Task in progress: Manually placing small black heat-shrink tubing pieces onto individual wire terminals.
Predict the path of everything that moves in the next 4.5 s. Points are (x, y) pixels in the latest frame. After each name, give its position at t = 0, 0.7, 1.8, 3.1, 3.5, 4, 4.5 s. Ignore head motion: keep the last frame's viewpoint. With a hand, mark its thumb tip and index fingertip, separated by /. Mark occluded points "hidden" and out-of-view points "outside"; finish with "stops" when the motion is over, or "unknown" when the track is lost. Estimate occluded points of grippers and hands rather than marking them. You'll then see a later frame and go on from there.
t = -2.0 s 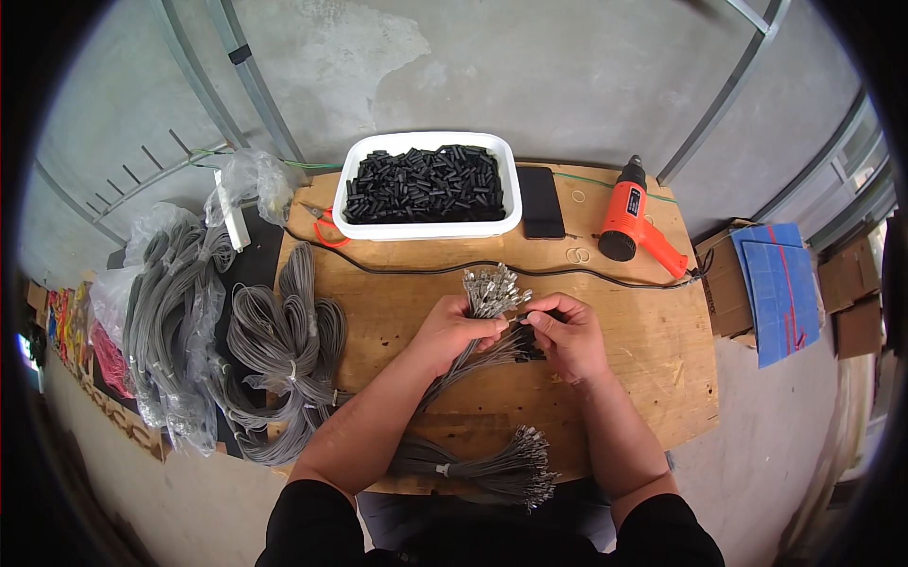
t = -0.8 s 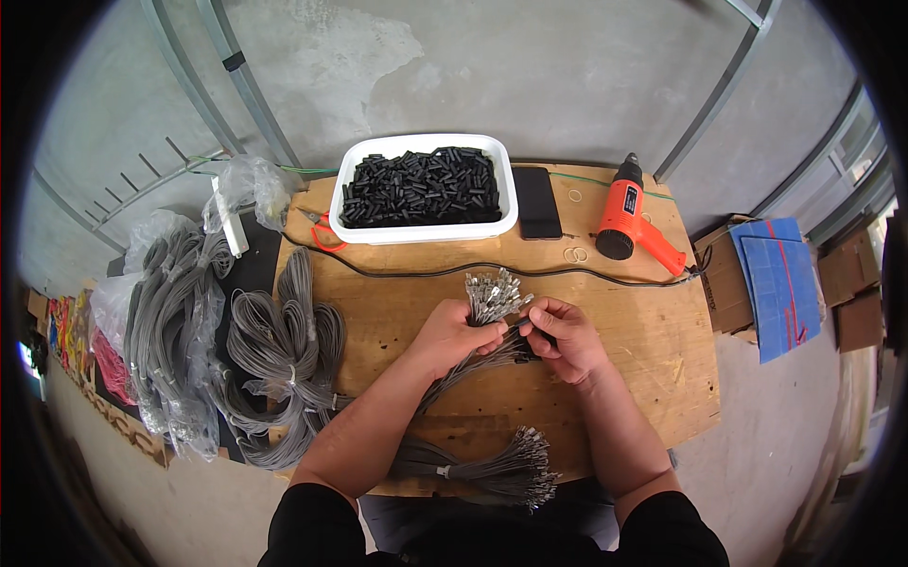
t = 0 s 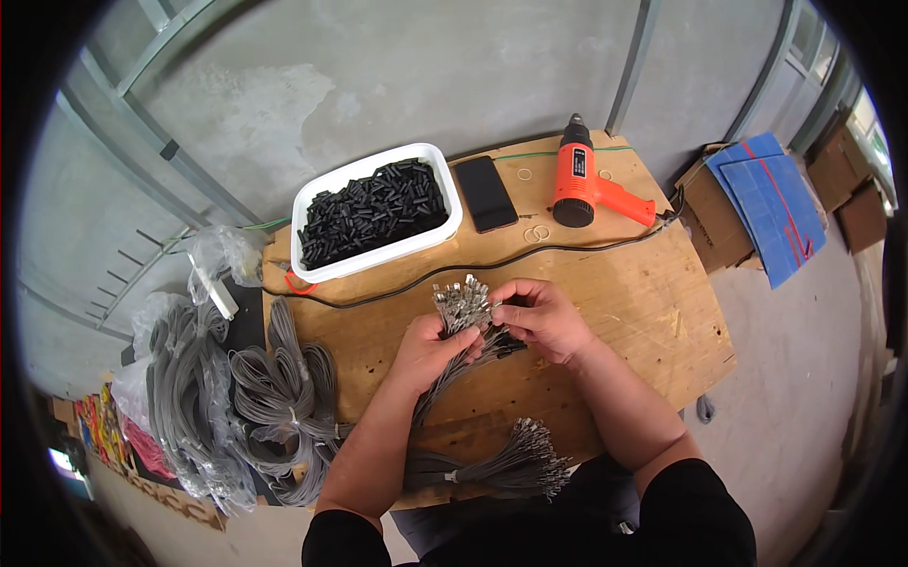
handful of black heat-shrink tubing pieces: (519, 302) (516, 309) (530, 306) hidden hidden hidden (523, 323)
left hand: (477, 332)/(483, 331) (473, 333)/(472, 325) (467, 324)/(466, 323) (474, 326)/(473, 329) stops
right hand: (496, 311)/(491, 300) (489, 317)/(489, 320) (524, 277)/(509, 271) (501, 302)/(494, 293) (500, 304)/(497, 300) (502, 303)/(501, 301) (505, 298)/(499, 305)

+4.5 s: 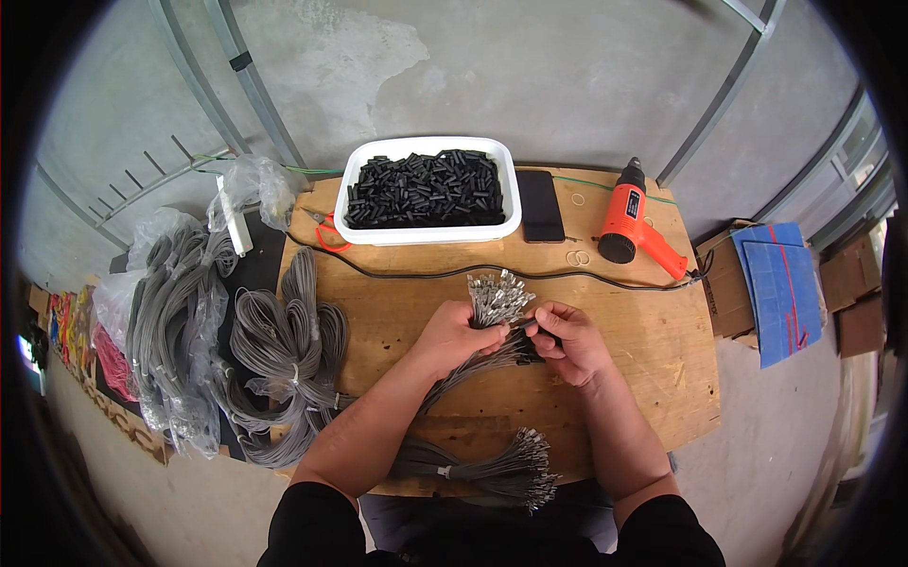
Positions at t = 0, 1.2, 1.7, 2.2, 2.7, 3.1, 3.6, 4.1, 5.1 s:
right hand: (542, 309)/(533, 315) (522, 327)/(523, 320) (524, 327)/(525, 328) (557, 302)/(552, 294) (555, 300)/(537, 298) (540, 313)/(532, 308) (532, 317)/(527, 307) (532, 315)/(530, 313) (540, 310)/(533, 314)

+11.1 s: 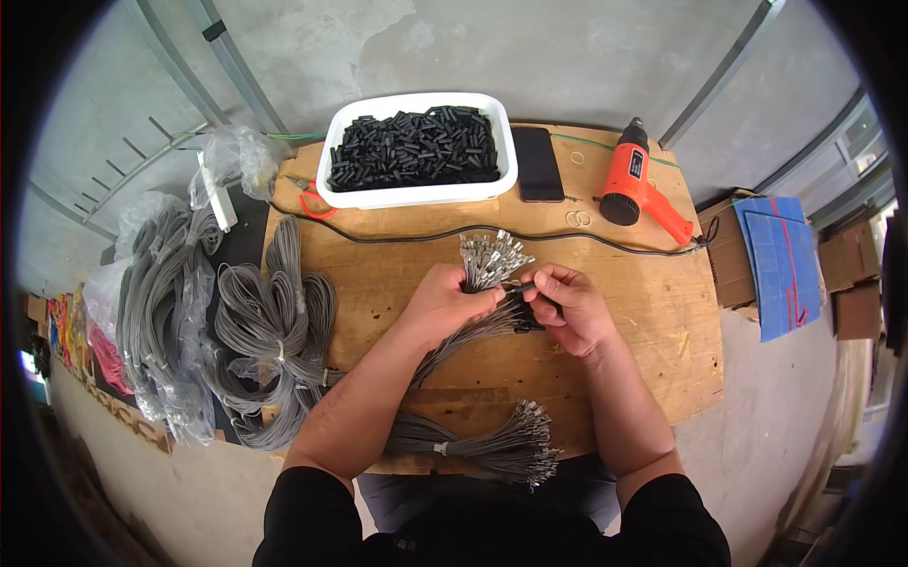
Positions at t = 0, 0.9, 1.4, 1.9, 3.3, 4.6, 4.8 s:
handful of black heat-shrink tubing pieces: (553, 306) (566, 298) (554, 281) (546, 287) (563, 276) hidden hidden
right hand: (541, 272)/(529, 278) (549, 270)/(541, 264) (531, 280)/(527, 271) (515, 291)/(516, 287) (560, 265)/(552, 247) (531, 280)/(528, 272) (531, 279)/(528, 274)

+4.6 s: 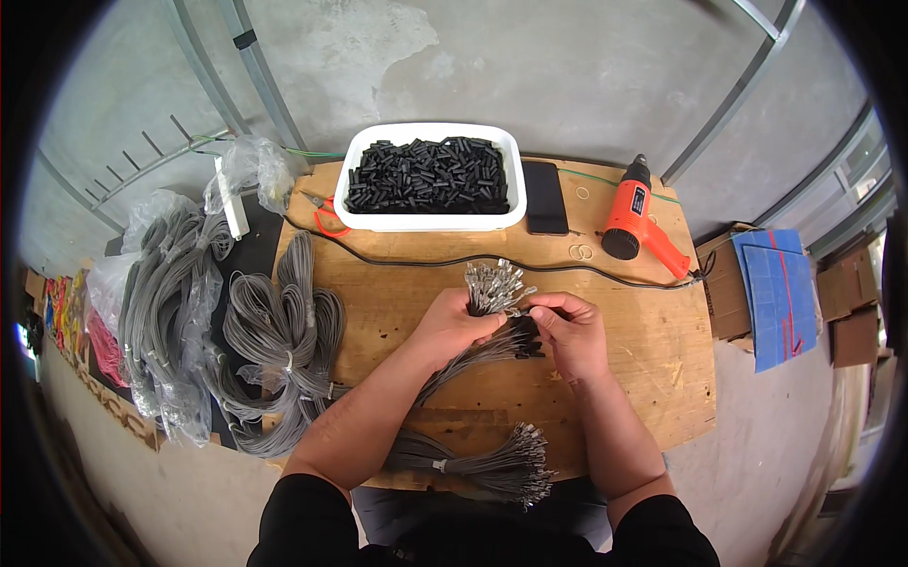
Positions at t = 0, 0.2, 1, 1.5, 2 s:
right hand: (534, 309)/(531, 301) (534, 308)/(531, 303) (549, 298)/(541, 301) unknown

